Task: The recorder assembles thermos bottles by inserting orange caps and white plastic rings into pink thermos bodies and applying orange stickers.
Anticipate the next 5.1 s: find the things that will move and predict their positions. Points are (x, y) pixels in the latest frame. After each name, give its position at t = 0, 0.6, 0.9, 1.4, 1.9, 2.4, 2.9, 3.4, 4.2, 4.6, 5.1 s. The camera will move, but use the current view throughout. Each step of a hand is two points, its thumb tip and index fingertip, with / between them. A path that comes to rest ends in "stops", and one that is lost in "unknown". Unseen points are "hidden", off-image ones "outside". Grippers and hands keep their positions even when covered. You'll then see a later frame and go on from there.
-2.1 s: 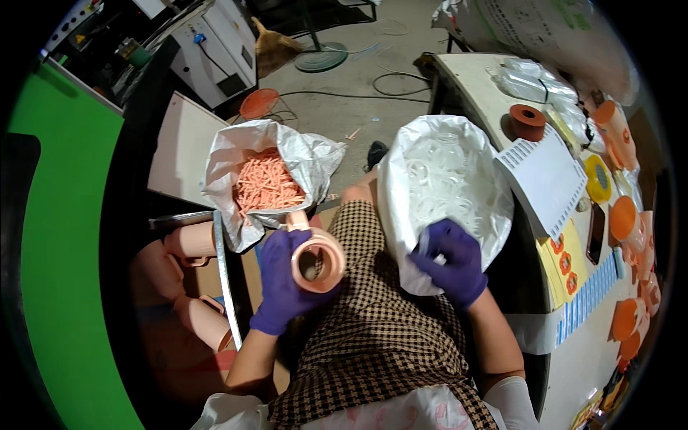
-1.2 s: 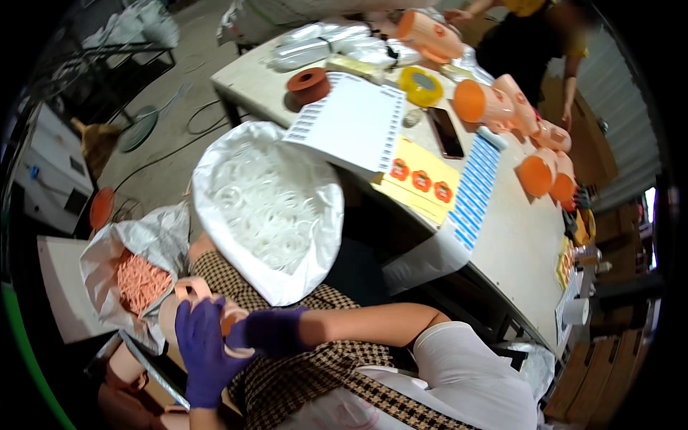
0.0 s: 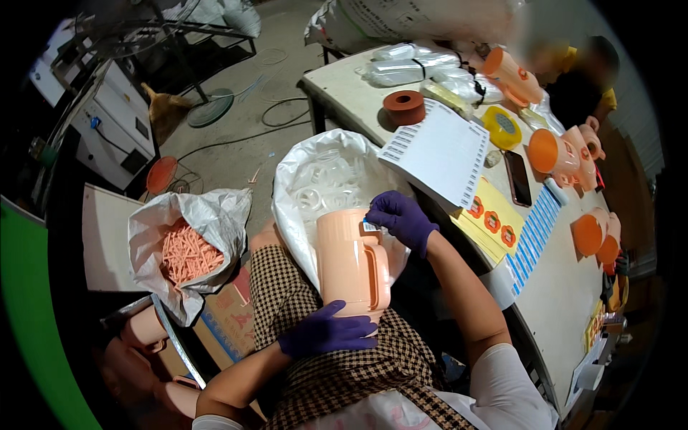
pink thermos body: (350, 267) (301, 271) (358, 285) (357, 287) (357, 286) (354, 290) (346, 289) (352, 248) (370, 256) stops
small knife with wrapped handle: (493, 158) (493, 158) (493, 158) (493, 158) (493, 158) (493, 158) (493, 158) (489, 161) (482, 153) (484, 153) (476, 174)
orange flower sticker: (491, 221) (491, 221) (491, 219) (492, 216) (492, 212) (371, 301) (367, 299) hidden hidden hidden hidden
small blue label: (370, 226) (385, 244) hidden hidden hidden hidden hidden hidden hidden hidden hidden
yellow sticker sheet: (492, 217) (492, 217) (492, 217) (492, 217) (490, 199) (500, 209) stops
left hand: (349, 337)/(375, 338) (256, 302)/(231, 244) (325, 228)/(335, 228) (344, 243)/(349, 226) (333, 231)/(344, 223) (340, 229)/(345, 227) (332, 221)/(326, 222) (363, 180)/(348, 186) (452, 176)/(457, 161) stops
right hand: (369, 218)/(374, 219) (395, 248)/(398, 223) (475, 203)/(484, 194) (469, 199)/(474, 195) (499, 213)/(498, 210) (376, 294)/(376, 256) (413, 263)/(423, 240) (484, 153)/(498, 150) (477, 152)/(479, 148) (484, 151)/(483, 139) (481, 146)/(483, 145)

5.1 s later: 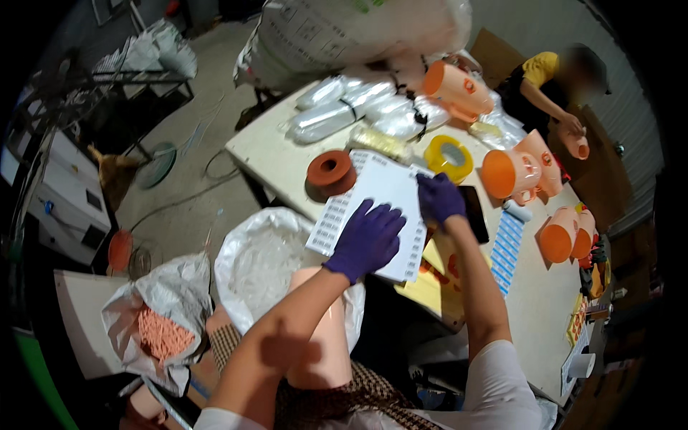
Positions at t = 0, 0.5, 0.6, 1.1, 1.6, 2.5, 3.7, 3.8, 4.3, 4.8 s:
pink thermos body: (320, 335) (314, 333) (310, 342) (298, 387) (303, 389) (291, 365) hidden hidden hidden hidden
pink thermos body: (146, 402) (146, 402) (146, 402) (146, 402) (146, 402) (146, 402) (145, 403) (145, 396) outside (248, 425)
small knife with wrapped handle: (420, 236) (401, 289) (385, 326) (336, 385) (331, 384) (440, 239) stops
black-lettered logo label: hidden hidden (365, 322) (313, 388) (305, 388) (262, 346) hidden hidden hidden hidden
left hand: (399, 238)/(406, 219) (326, 284)/(310, 265) (319, 292)/(307, 275) (271, 318)/(267, 326) (279, 323)/(274, 330) (223, 313)/(234, 316) (172, 406)/(166, 395) (170, 399)/(164, 392) outside outside
right hand: (429, 185)/(431, 181) (401, 307)/(400, 287) (379, 338)/(376, 321) (338, 395)/(324, 391) (334, 396)/(312, 393) (354, 390)/(342, 342) (398, 285)/(390, 270) (395, 295)/(386, 280) (342, 352)/(333, 349) (284, 400)/(262, 344)

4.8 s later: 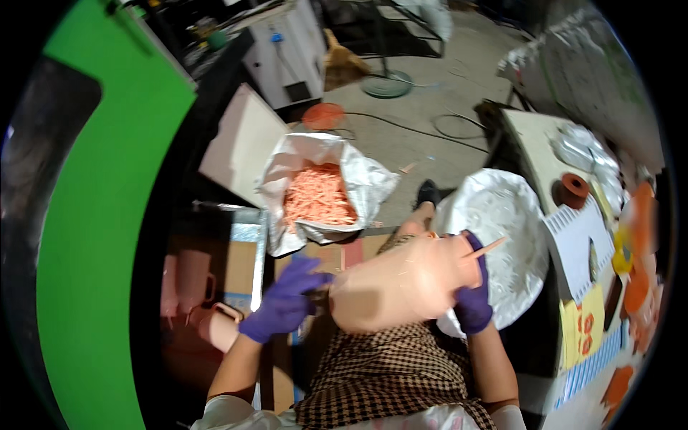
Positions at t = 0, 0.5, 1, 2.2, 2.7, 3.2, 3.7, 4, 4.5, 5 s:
pink thermos body: (406, 284) (346, 293) (366, 254) (360, 277) (371, 276) (373, 265) (460, 268) (469, 294) (464, 294) (476, 297)
translucent white plastic ring: hidden hidden hidden (400, 306) (371, 290) hidden hidden hidden hidden hidden
small blue label: hidden hidden hidden hidden hidden hidden hidden hidden (514, 269) (504, 257)
left hand: (321, 313)/(325, 288) (364, 313)/(336, 259) (375, 269)/(360, 234) (372, 293)/(353, 256) (389, 302)/(381, 260) (398, 308)/(400, 270) (412, 354)/(432, 350) (431, 355)/(446, 344) (427, 349)/(446, 357) (423, 344)/(445, 334)
right hand: (452, 287)/(455, 237) (368, 339)/(371, 299) (364, 293)/(355, 262) (407, 318)/(406, 309) (380, 305)/(377, 297) (371, 309)/(368, 303) (552, 387)/(564, 383) (546, 403)/(553, 403) (519, 276)/(519, 272) (511, 251)/(524, 229)

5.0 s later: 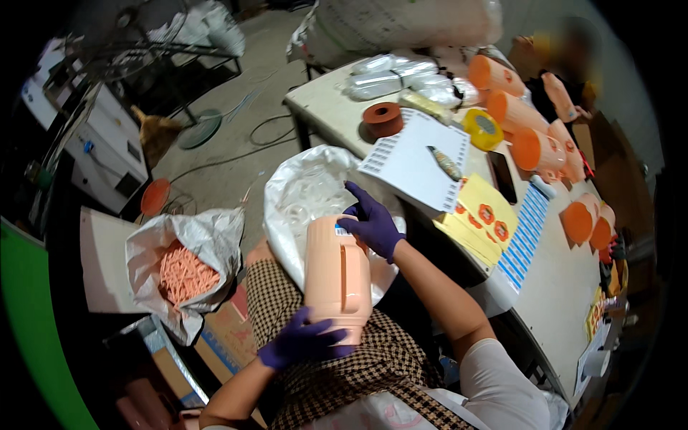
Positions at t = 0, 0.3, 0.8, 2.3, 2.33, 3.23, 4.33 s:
pink thermos body: (338, 279) (304, 275) (348, 252) (352, 247) (352, 247) (352, 247) (355, 252)
small knife with wrapped handle: (446, 163) (446, 163) (440, 161) hidden hidden (414, 264) hidden
orange flower sticker: (501, 230) (501, 230) hidden (490, 238) (491, 237) (380, 252) (356, 249)
small blue label: (342, 228) (376, 285) hidden hidden hidden hidden hidden
left hand: (322, 349)/(329, 331) (228, 242)/(238, 227) (313, 205)/(319, 191) (482, 264)/(493, 245) (483, 265)/(493, 246) (356, 214)/(377, 230) (338, 230)/(315, 204)
right hand: (342, 220)/(347, 190) (372, 302)/(370, 275) (449, 169)/(454, 152) (488, 238)/(481, 227) (489, 237)/(481, 226) (411, 279)/(398, 266) (396, 271)/(377, 256)

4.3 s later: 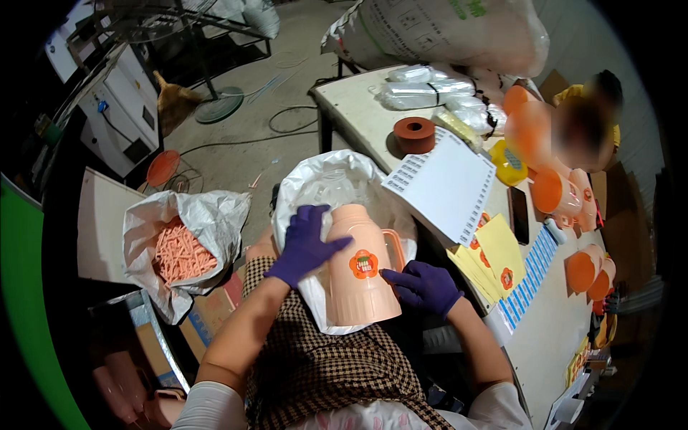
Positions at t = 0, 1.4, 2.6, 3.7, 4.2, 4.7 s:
pink thermos body: (360, 266) (321, 318) (332, 313) (287, 314) (534, 221) hidden
small knife with wrapped handle: hidden (424, 189) (374, 319) (370, 240) stops
orange flower sticker: (363, 264) hidden hidden (308, 308) hidden hidden
black-lettered logo label: hidden (411, 186) (340, 309) (249, 317) hidden hidden
left hand: (347, 240)/(328, 209) (304, 255)/(314, 247) (319, 249)/(325, 243) (230, 260)/(252, 251) (302, 275)/(302, 265) (202, 392)/(193, 391)
right hand: (399, 293)/(384, 275) (428, 198)/(426, 189) (365, 325)/(351, 313) (339, 372)/(322, 312) (498, 269)/(512, 247) (459, 242)/(459, 224)

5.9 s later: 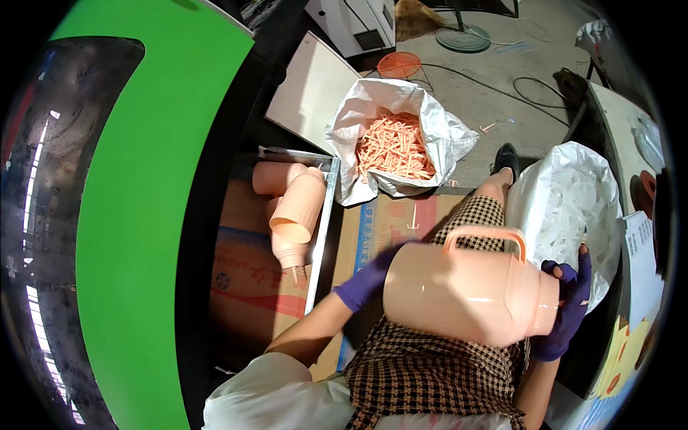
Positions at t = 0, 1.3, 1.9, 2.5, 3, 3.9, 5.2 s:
pink thermos body: (469, 293) (396, 148) (438, 234) (471, 247) (455, 231) (562, 250) (548, 283)
translucent white plastic ring: hidden hidden (575, 248) (470, 276) hidden hidden hidden
left hand: (405, 259)/(416, 241) (384, 161)/(324, 112) (432, 256)/(408, 200) (461, 277)/(461, 220) (469, 287)/(482, 230) (476, 316)/(504, 294) (484, 331)/(493, 350)
right hand: (563, 277)/(578, 245) (466, 257)/(472, 223) (568, 249)/(575, 248) (464, 291)/(471, 277) (469, 274)/(464, 256) (564, 368)/(575, 361) (570, 247)/(574, 251)

